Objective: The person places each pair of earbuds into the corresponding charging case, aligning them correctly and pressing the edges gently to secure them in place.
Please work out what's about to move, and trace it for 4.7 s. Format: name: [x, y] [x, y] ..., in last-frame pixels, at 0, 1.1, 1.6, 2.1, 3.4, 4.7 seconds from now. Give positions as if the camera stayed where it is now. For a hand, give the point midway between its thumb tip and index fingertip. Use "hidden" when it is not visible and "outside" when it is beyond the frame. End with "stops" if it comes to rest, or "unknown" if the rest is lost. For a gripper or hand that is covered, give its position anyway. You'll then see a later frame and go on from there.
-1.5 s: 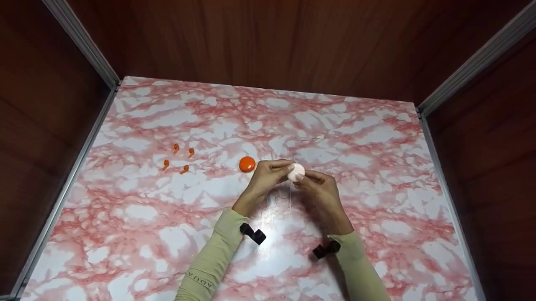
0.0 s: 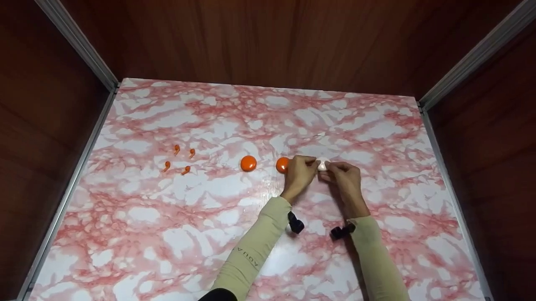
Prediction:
left hand: [322, 157] [323, 158] [312, 151] [281, 150] [286, 159] [290, 162]
right hand: [330, 161] [332, 163] [333, 157] [309, 160] [296, 160] [291, 165]

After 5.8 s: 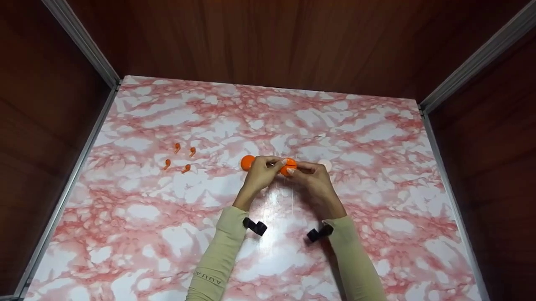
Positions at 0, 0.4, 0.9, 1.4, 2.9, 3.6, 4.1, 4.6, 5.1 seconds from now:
left hand: [291, 158] [290, 157] [287, 159] [286, 160] [230, 150] [199, 157] [196, 163] stops

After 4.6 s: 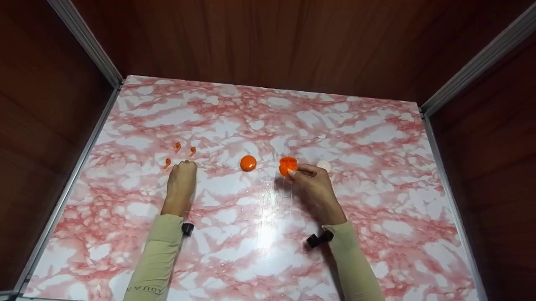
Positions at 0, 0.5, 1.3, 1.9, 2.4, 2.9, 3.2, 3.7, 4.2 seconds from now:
orange earbud: hidden hidden [232, 158] [270, 159] [282, 160] [287, 163] [287, 164] hidden hidden
left hand: [195, 165] [195, 163] [238, 152] [272, 151] [286, 154] [292, 155] [293, 157] [292, 160] [291, 165]

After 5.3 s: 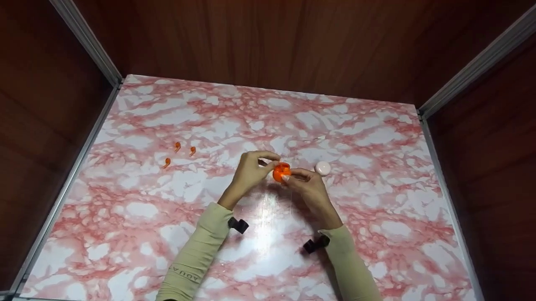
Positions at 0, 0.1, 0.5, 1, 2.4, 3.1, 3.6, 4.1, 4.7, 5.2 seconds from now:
orange earbud: [167, 162] [167, 162] [167, 162] [167, 162] hidden hidden hidden hidden hidden [212, 158]
left hand: [284, 157] [277, 154] [242, 146] [202, 145] [172, 161] [175, 159] [172, 158] [174, 157] [183, 152] [214, 148]

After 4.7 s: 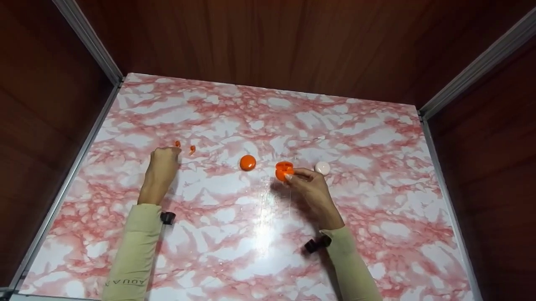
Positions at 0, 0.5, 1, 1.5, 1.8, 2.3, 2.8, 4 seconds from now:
orange earbud: hidden [211, 157] [244, 153] [268, 158] [273, 161] [278, 164] hidden hidden
left hand: [182, 151] [214, 147] [245, 145] [269, 149] [274, 152] [282, 154] [283, 156] [278, 159]

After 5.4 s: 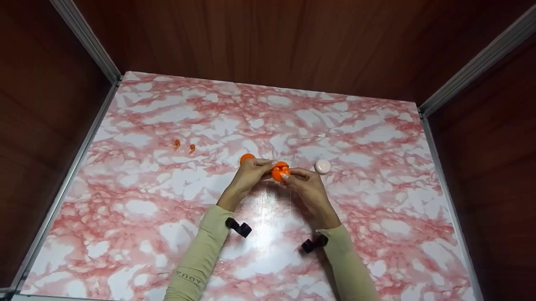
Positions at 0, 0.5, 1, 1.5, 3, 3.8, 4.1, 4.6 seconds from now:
left hand: [282, 160] [285, 162] [285, 163] [286, 161] [283, 161] [285, 161] [280, 154] [256, 143]
right hand: [287, 171] [288, 170] [289, 171] [293, 165] [291, 159] [294, 160] [296, 158] [283, 156]

